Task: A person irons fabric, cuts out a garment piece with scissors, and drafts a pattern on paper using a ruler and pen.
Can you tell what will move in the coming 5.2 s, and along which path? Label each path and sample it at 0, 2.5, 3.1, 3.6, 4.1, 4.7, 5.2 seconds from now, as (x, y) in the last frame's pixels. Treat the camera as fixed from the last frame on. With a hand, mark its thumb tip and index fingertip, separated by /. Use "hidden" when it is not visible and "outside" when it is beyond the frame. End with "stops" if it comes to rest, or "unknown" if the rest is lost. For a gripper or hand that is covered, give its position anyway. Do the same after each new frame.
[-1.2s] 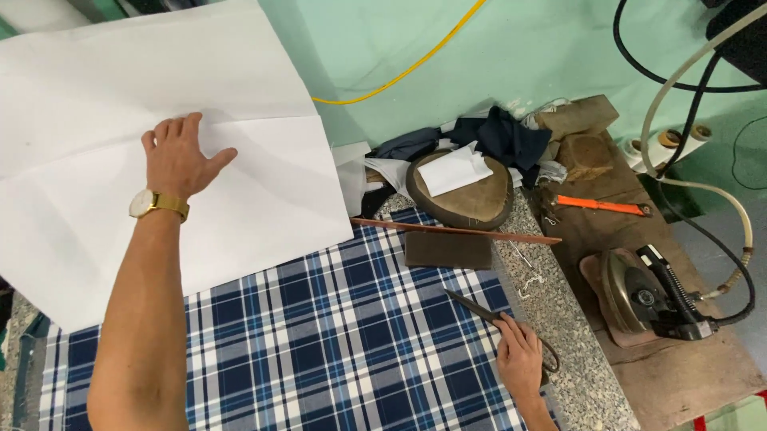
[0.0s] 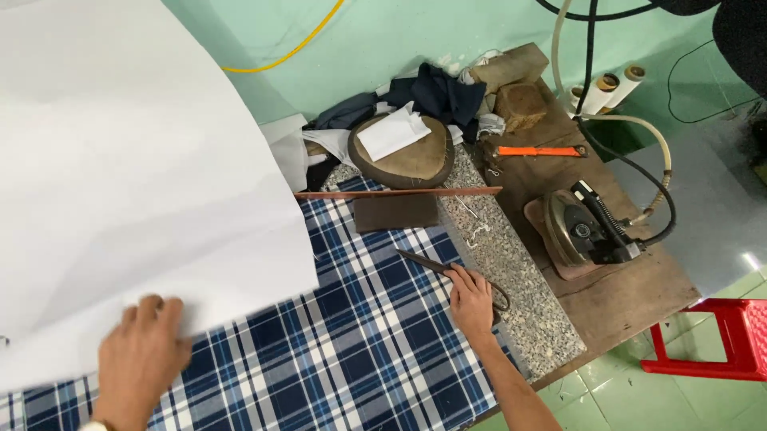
large white paper sheet: (126, 192) (168, 284) stops
curved wooden ruler: hidden (315, 132) (456, 168) (440, 230) outside outside (234, 430)
left hand: (176, 332)/(174, 312) (331, 401)/(311, 402) (321, 429)/(311, 391) (343, 414)/(333, 384) outside outside/(243, 429) outside
right hand: (455, 283)/(447, 271) (300, 148)/(295, 120) (501, 189)/(498, 207) (464, 303)/(458, 298) outside/(262, 430) (461, 305)/(457, 296) (471, 212)/(466, 202)

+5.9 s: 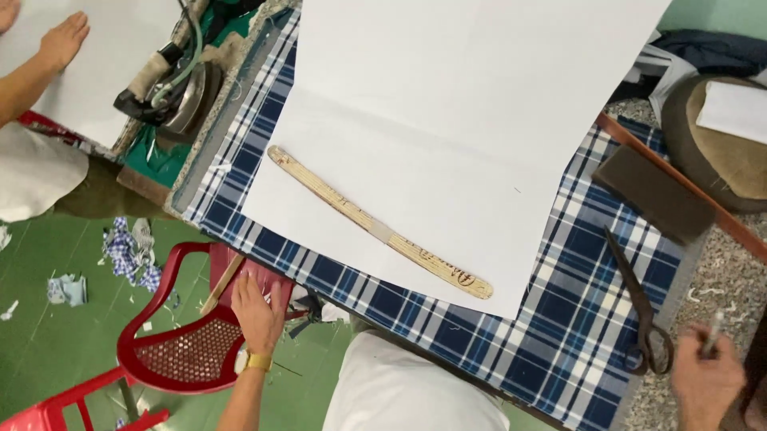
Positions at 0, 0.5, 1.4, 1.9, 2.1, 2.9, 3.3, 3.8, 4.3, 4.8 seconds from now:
large white paper sheet: (437, 114) (411, 118) (394, 121) stops
curved wooden ruler: (376, 229) (376, 229) (365, 223) (352, 248) (360, 254) (366, 257) stops
silver pen: (712, 334) (518, 307) (510, 320) (513, 384) (486, 379) (443, 311) (438, 310) stops
left hand: (277, 286)/(253, 271) (282, 175)/(267, 156) (350, 233)/(366, 213) (342, 252)/(351, 243) (350, 260)/(358, 251) (352, 259)/(363, 248) (356, 261)/(365, 249) (344, 257)/(355, 245) (308, 233)/(310, 216) (349, 263)/(360, 250)
right hand: (695, 335)/(700, 332) (501, 306)/(516, 314) (499, 315)/(507, 324) (506, 389)/(539, 389) (489, 386)/(499, 366) (446, 302)/(463, 303) (440, 301)/(453, 301) stops

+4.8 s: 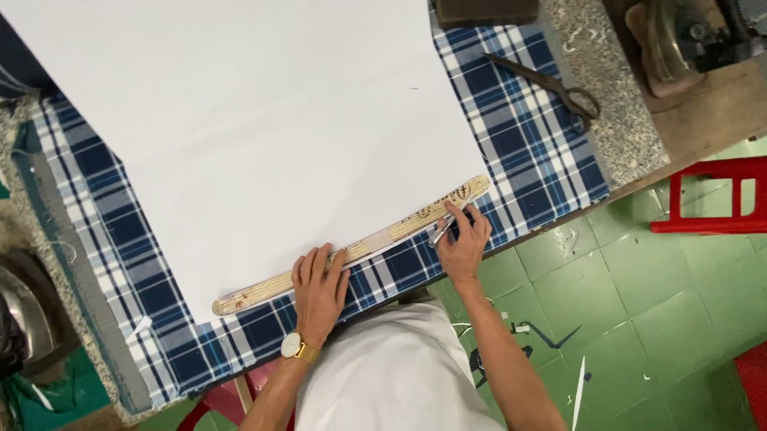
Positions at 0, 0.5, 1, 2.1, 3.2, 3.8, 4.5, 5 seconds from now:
curved wooden ruler: (356, 251) (356, 252) (355, 252) (363, 248) (357, 250) (362, 250) (365, 250) (371, 245)
left hand: (347, 271)/(344, 252) (351, 266)/(355, 249) (322, 277)/(317, 260) (304, 284)/(299, 267) (322, 292)/(318, 270) (327, 296)/(320, 271) stops

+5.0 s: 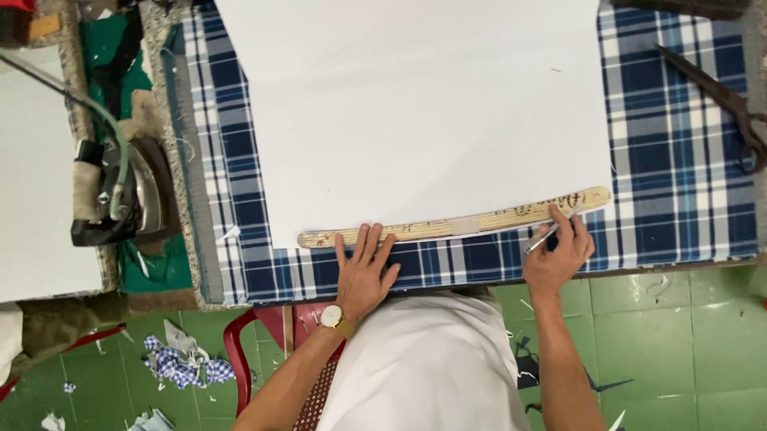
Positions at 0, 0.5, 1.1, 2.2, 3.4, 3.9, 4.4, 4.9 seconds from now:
curved wooden ruler: (455, 226) (455, 224) (444, 226) (448, 231) (432, 230) stops
silver pen: (549, 232) (547, 230) (547, 231) (551, 233) (577, 189) (558, 190) (628, 176) (668, 172)
left hand: (400, 264)/(395, 234) (401, 267)/(394, 233) (400, 270)/(394, 234) (503, 251)/(513, 225) (556, 235)/(549, 210) (560, 245)/(538, 227) (551, 224)/(583, 197) (548, 222)/(577, 193)
right hand: (542, 225)/(552, 212) (542, 221)/(550, 209) (548, 225)/(554, 209) (554, 223)/(559, 212) (572, 186)/(563, 189) (549, 187)/(545, 191) (626, 172)/(619, 178) (662, 171)/(649, 176)

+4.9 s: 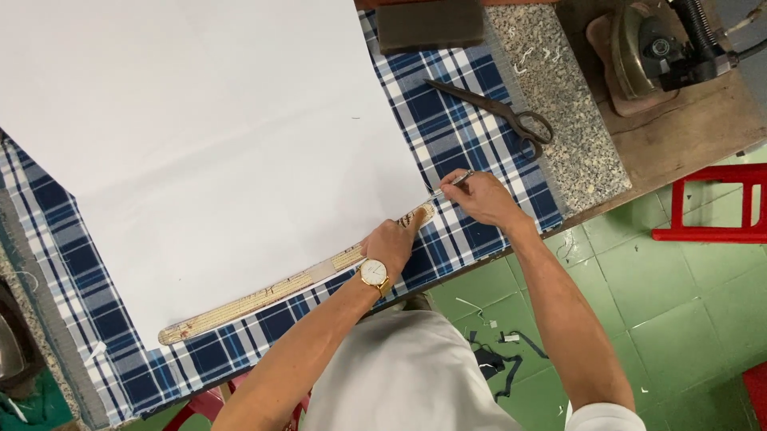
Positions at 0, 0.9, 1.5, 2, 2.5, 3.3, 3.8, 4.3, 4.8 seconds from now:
silver pen: (451, 186) (465, 220) (412, 258) (453, 266) (451, 248) (441, 227) (441, 223) (437, 259) (410, 272)
left hand: (401, 244)/(415, 211) (398, 234)/(418, 215) (395, 236)/(419, 218) (391, 234)/(418, 216) (390, 234)/(417, 219) (395, 231)/(420, 215) (333, 270)/(359, 250) (345, 255)/(379, 240) (345, 253)/(380, 238)
right hand: (443, 188)/(442, 192) (460, 221)/(455, 217) (404, 261)/(407, 254) (446, 265)/(449, 251) (443, 243)/(442, 234) (430, 239)/(425, 227) (432, 231)/(427, 223) (433, 255)/(429, 238) (401, 269)/(404, 256)

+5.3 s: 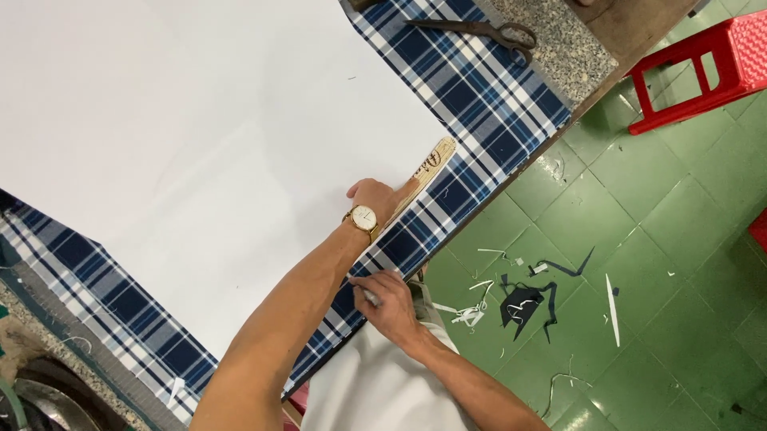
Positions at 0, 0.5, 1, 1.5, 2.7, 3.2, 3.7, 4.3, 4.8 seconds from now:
silver pen: (366, 292) (432, 196) (429, 187) (432, 187) (298, 354) (289, 360) (291, 360) (399, 242) (359, 280)
left hand: (383, 206)/(400, 193) (383, 207)/(407, 184) (302, 296)/(328, 268) (283, 308)/(313, 281) (293, 294)/(330, 270) stops
right hand: (354, 290)/(351, 282) (427, 194)/(422, 185) (422, 195)/(417, 185) (425, 194)/(419, 184) (282, 358)/(274, 351) (272, 363)/(264, 357) (273, 360)/(263, 358) (396, 244)/(387, 243) (354, 286)/(342, 284)

